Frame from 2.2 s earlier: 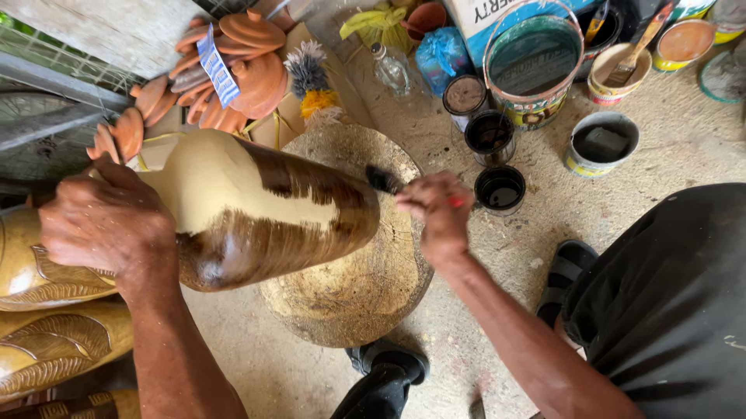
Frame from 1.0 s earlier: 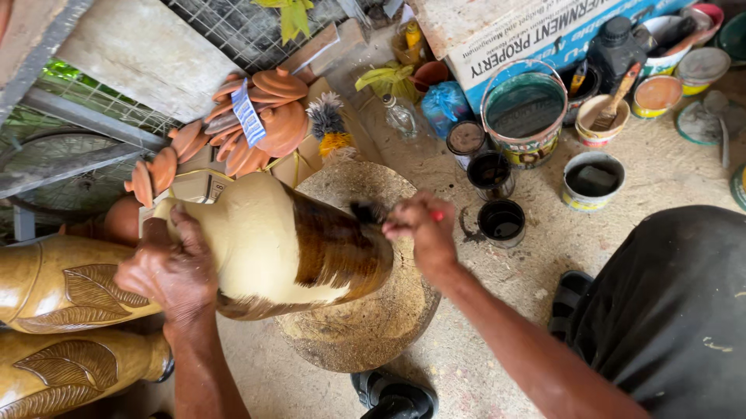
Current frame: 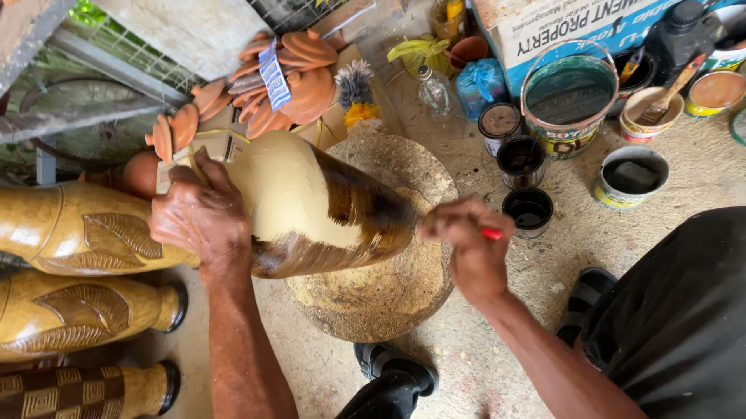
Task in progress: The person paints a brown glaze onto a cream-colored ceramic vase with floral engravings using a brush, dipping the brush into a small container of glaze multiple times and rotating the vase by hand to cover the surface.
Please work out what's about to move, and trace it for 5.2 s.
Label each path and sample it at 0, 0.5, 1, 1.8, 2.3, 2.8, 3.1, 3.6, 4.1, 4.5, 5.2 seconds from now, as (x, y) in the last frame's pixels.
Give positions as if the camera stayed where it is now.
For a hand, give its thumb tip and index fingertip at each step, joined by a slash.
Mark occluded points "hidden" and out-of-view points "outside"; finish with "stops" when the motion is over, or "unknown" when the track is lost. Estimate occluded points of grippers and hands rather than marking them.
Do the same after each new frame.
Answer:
cream ceramic vase partly glazed brown: (305, 207) (307, 205) (320, 197) (338, 187) (337, 189) (324, 194) (317, 192) (311, 195) (319, 193) stops
paintbrush with black bristles and red-tipped handle: (429, 221) (435, 236) (443, 221) (442, 218) (449, 223) (440, 230) (425, 256) (414, 248) (366, 300) (403, 269) (414, 291)
left hand: (201, 150)/(198, 185) (204, 147)/(201, 183) (227, 134)/(224, 168) (262, 112)/(261, 150) (260, 119)/(257, 157) (236, 131)/(234, 164) (235, 134)/(231, 160) (242, 133)/(244, 163) (256, 129)/(254, 158) (260, 129)/(258, 160) (256, 138)/(252, 158)
right hand: (438, 219)/(428, 234) (438, 248)/(428, 253) (448, 218)/(440, 223) (451, 220)/(447, 221) (461, 230)/(454, 231) (443, 244)/(439, 243) (429, 256)/(420, 262) (422, 243)/(416, 252) (381, 290)/(381, 298) (407, 274)/(399, 279) (424, 283)/(417, 288)

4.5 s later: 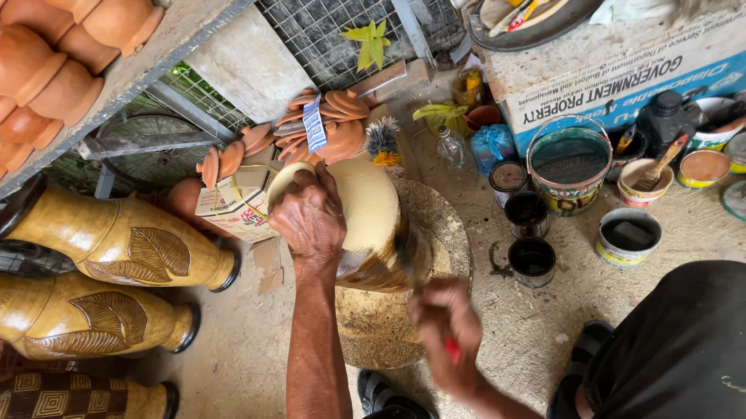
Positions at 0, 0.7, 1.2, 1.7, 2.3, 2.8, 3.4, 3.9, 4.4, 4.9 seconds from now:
cream ceramic vase partly glazed brown: (357, 221) (356, 223) (343, 240) (332, 246) (332, 243) (335, 243) (341, 245) (335, 250) (336, 235) (327, 229)
paintbrush with black bristles and red-tipped handle: (424, 293) (429, 318) (426, 213) (440, 224) (435, 262) (562, 266) (577, 243) (548, 251) (535, 266) (528, 263)
left hand: (319, 163)/(312, 188) (315, 169)/(308, 185) (288, 195)/(279, 205) (275, 203)/(267, 211) (274, 200)/(268, 204) (299, 199)/(289, 197) (325, 206)/(311, 210) (318, 220)/(307, 226) (321, 220)/(304, 241) (335, 210)/(319, 228)
right hand: (427, 299)/(421, 302) (438, 312)/(432, 315) (433, 213)/(433, 217) (451, 233)/(445, 230) (442, 260)/(438, 262) (594, 250)/(585, 256) (575, 235)/(578, 231) (546, 250)/(545, 244) (531, 262)/(532, 259) (528, 263)/(526, 259)

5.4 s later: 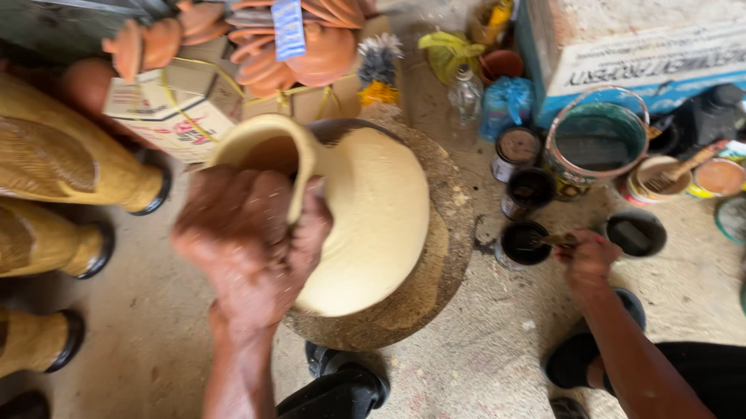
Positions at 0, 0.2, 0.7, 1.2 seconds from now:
cream ceramic vase partly glazed brown: (338, 215) (315, 233) (327, 268) (350, 259)
paintbrush with black bristles and red-tipped handle: (559, 241) (561, 222) (620, 97) (724, 113)
left hand: (313, 176)/(286, 200) (297, 180)/(273, 199) (319, 182)/(278, 187) (312, 186)/(286, 223)
right hand: (574, 226)/(573, 231) (595, 208)/(584, 216) (701, 84)/(670, 98) outside

